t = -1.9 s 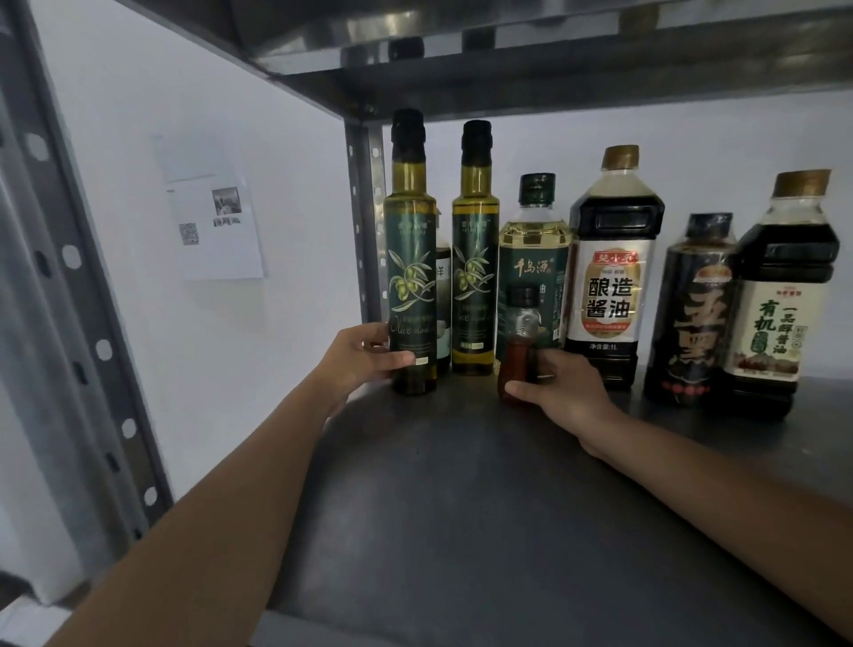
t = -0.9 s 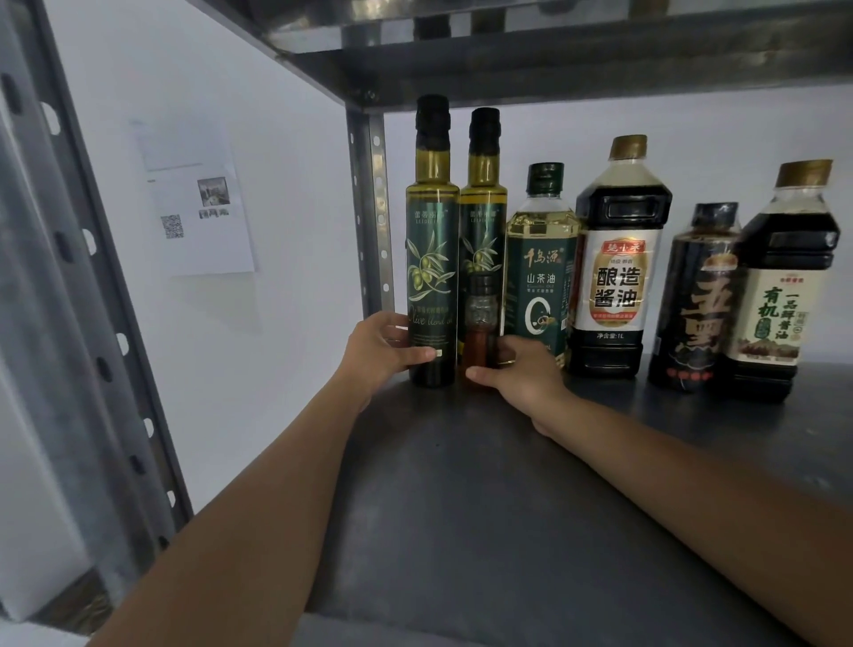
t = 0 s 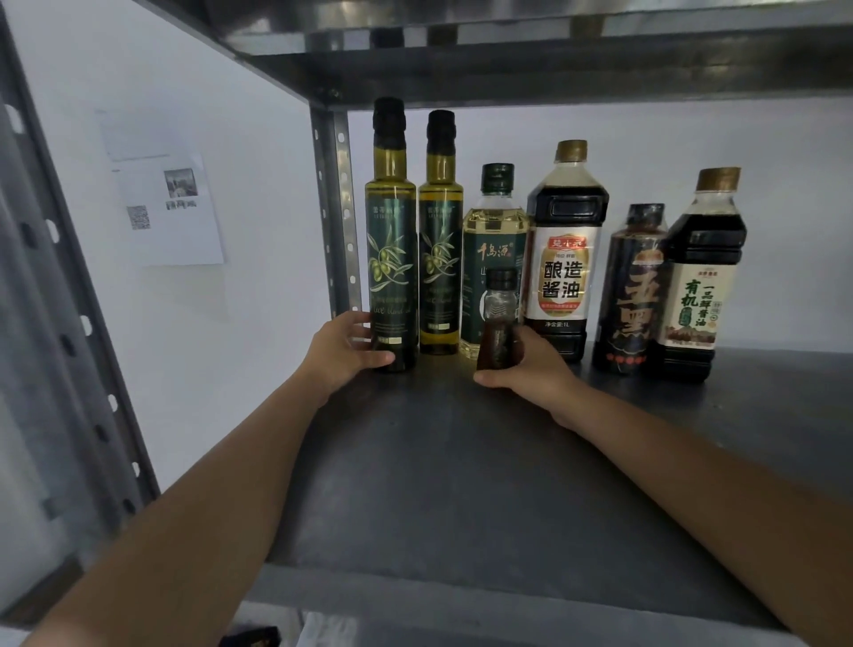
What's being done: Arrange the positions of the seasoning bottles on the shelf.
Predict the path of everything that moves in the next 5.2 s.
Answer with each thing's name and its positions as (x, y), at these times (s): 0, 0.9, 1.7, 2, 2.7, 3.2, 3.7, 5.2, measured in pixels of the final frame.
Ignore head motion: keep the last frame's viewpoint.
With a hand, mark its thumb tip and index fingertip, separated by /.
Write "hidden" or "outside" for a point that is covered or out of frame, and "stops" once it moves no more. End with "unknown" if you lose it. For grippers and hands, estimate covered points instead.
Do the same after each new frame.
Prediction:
tall green olive oil bottle: (392, 249) (393, 249) (390, 248) (393, 248) (393, 248) (392, 249) (396, 250) (662, 274)
tall green olive oil bottle: (440, 244) (440, 244) (440, 244) (440, 244) (446, 242) (445, 247) (452, 252) (706, 273)
small black-capped oil bottle: (498, 323) (465, 319) (529, 319) stops
left hand: (392, 361)/(379, 321) (392, 358)/(377, 322) (402, 355)/(382, 321) (402, 353)/(386, 328) (409, 346)/(385, 317) (407, 348)/(386, 321) (410, 355)/(391, 327) (635, 447)/(623, 375)
right hand: (471, 375)/(494, 333) (438, 367)/(474, 335) (510, 360)/(543, 333) (502, 183)/(525, 162) (424, 158)/(448, 100) (425, 148)/(443, 101) (434, 147)/(451, 93) (666, 440)/(663, 357)

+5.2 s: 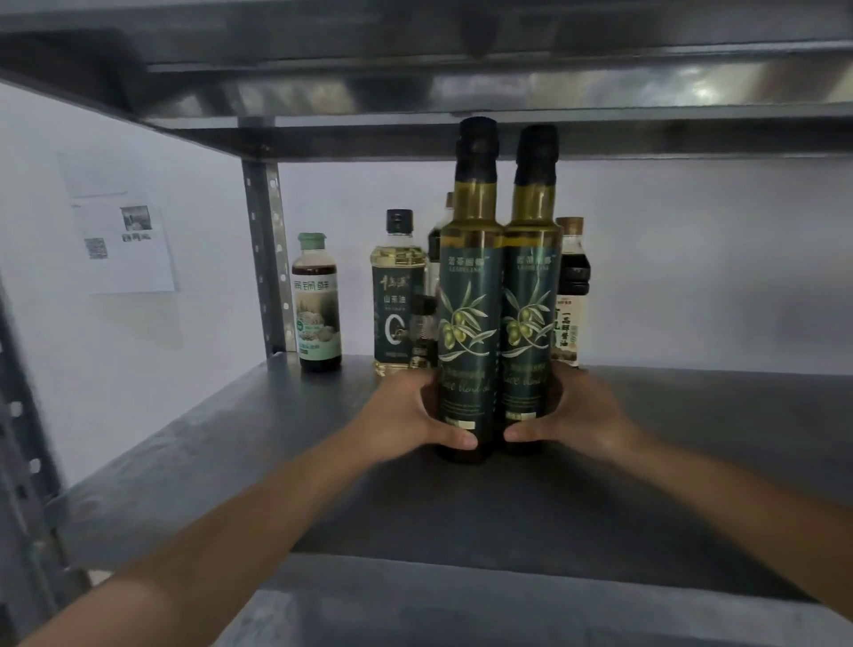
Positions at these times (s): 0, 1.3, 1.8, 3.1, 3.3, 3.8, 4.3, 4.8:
tall green olive oil bottle: (469, 304) (553, 288) stops
tall green olive oil bottle: (529, 303) (605, 289) stops
tall green olive oil bottle: hidden hidden outside outside outside (777, 316) (506, 298) (488, 288)
dark bottle with gold characters: hidden hidden outside outside outside (830, 382) (595, 369) (582, 364)
left hand: (472, 444)/(471, 386) (558, 395)/(526, 365) (621, 486)/(599, 443) outside outside (777, 475)/(713, 402) (526, 430)/(504, 377) (497, 398)/(470, 345)
right hand: (501, 439)/(511, 371) (573, 402)/(599, 360) (765, 515)/(718, 474) outside outside (784, 479)/(805, 427) (559, 460)/(586, 414) (553, 457)/(577, 411)

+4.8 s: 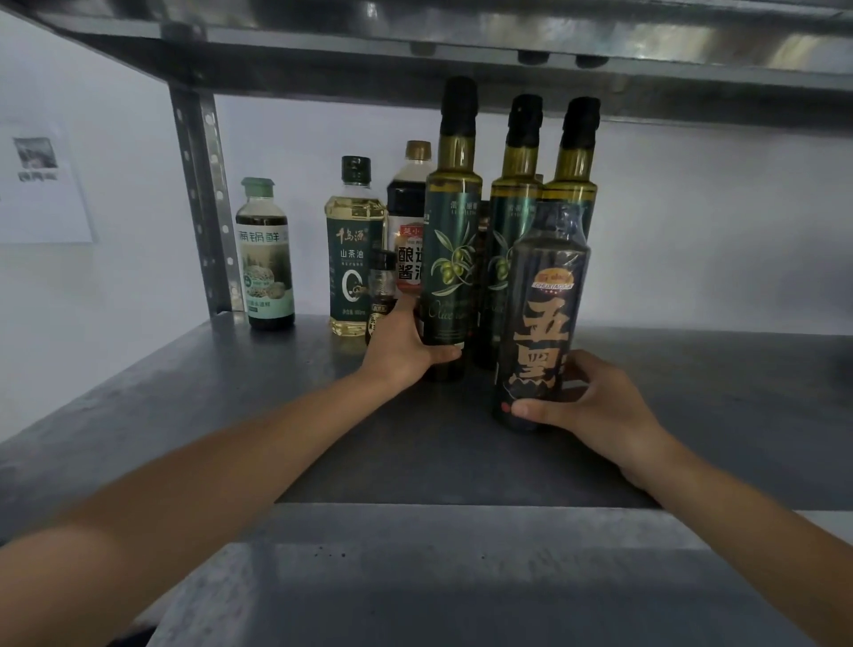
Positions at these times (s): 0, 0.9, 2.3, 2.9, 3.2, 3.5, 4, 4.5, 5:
tall green olive oil bottle: (570, 197) (570, 197) (575, 246) (555, 256) (525, 254) (521, 253) (522, 251) (541, 253) (590, 252)
dark bottle with gold characters: (542, 315) (595, 318) (661, 304) (648, 299) (605, 289) (566, 279) (555, 277) (574, 276) (574, 276)
left hand: (459, 352)/(432, 301) (442, 346)/(423, 326) (572, 312)/(526, 293) (555, 329)/(503, 295) (533, 333)/(481, 299) (534, 332)/(481, 302) (539, 330)/(481, 300) (515, 410)/(497, 359) (553, 389)/(535, 365)
right hand: (513, 404)/(536, 361) (565, 405)/(578, 365) (638, 374)/(644, 341) (624, 369)/(633, 338) (582, 348)/(598, 327) (546, 335)/(563, 316) (534, 332)/(553, 314) (541, 352)/(537, 311) (563, 353)/(573, 311)

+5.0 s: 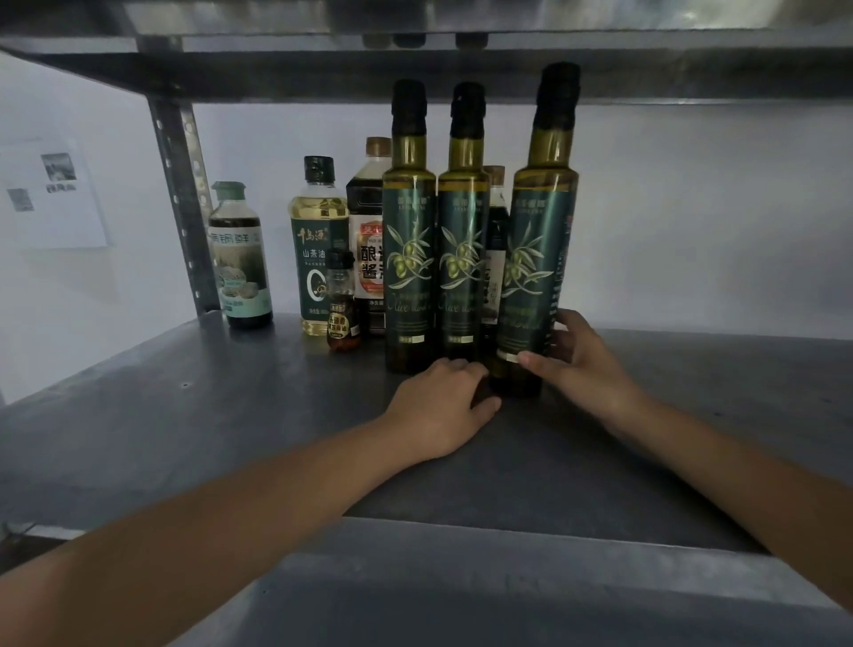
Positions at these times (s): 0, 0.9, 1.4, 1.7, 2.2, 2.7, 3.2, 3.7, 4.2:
tall green olive oil bottle: (537, 247) (515, 241) stops
dark bottle with gold characters: hidden hidden outside outside outside outside outside (627, 332) (405, 310)
red-label sesame oil bottle: hidden hidden hidden outside outside outside outside (746, 304) (475, 285)
left hand: (499, 395)/(488, 368) (491, 399)/(477, 394) (624, 439)/(596, 421) outside outside outside outside (632, 429)/(603, 354) (408, 403)/(398, 335)
right hand: (514, 357)/(533, 311) (497, 358)/(508, 325) (693, 475)/(669, 455) outside outside outside outside (681, 451)/(698, 379) (442, 419)/(477, 353)

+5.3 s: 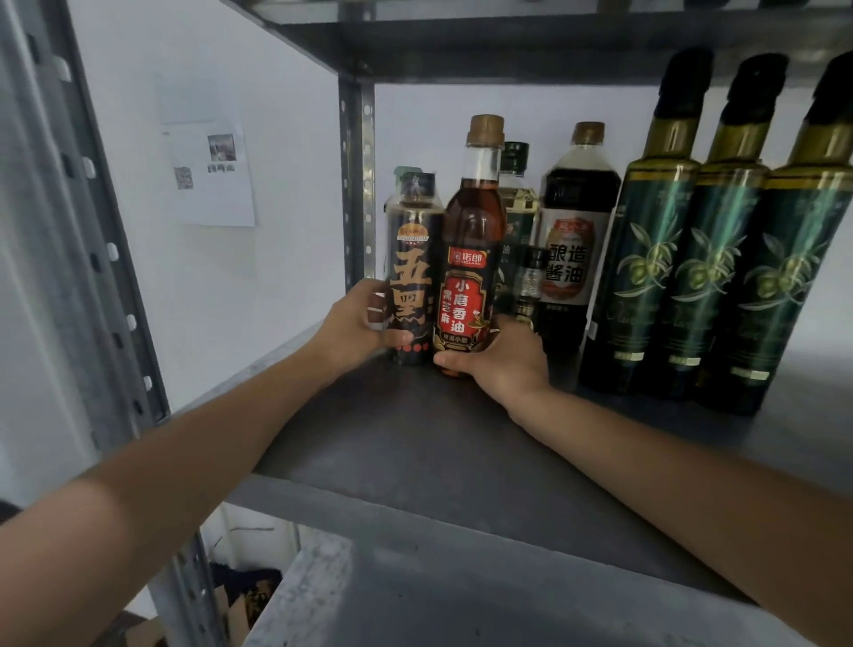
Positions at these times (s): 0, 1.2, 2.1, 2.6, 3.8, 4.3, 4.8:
small black-capped oil bottle: (525, 291) (525, 291) (525, 291) (525, 291) (525, 291) (527, 296) (542, 306)
dark bottle with gold characters: (413, 269) (366, 259) (370, 261) (373, 259) (456, 269) stops
red-label sesame oil bottle: (471, 251) (446, 245) (438, 250) (449, 244) (447, 217) stops
left hand: (413, 336)/(396, 287) (372, 315)/(353, 278) (373, 312)/(359, 272) (373, 313)/(358, 274) (448, 327)/(441, 290) stops
right hand: (433, 355)/(468, 322) (417, 326)/(467, 302) (427, 176)/(449, 158) (438, 173)/(462, 149) (501, 384)/(502, 364) (505, 332)/(540, 316) (520, 346)/(565, 320)

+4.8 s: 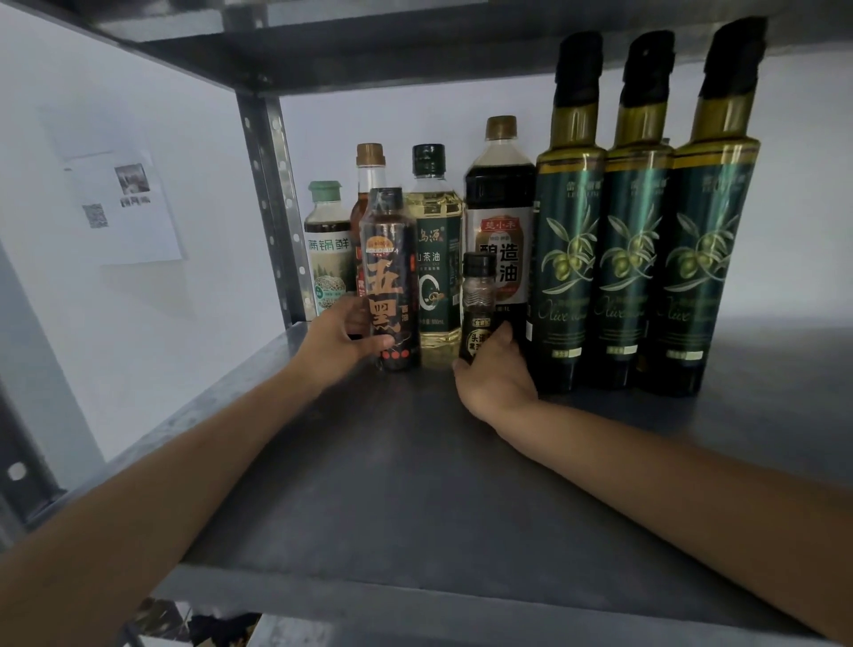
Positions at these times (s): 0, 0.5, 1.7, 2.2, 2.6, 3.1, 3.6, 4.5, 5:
small black-capped oil bottle: (477, 310) (479, 309) (497, 323) stops
dark bottle with gold characters: (389, 280) (388, 281) (441, 285) stops
left hand: (389, 343)/(375, 306) (388, 344)/(375, 309) (426, 398)/(411, 376) outside outside outside outside outside outside
right hand: (460, 354)/(504, 320) (432, 374)/(454, 332) (481, 431)/(489, 387) outside outside outside outside outside outside

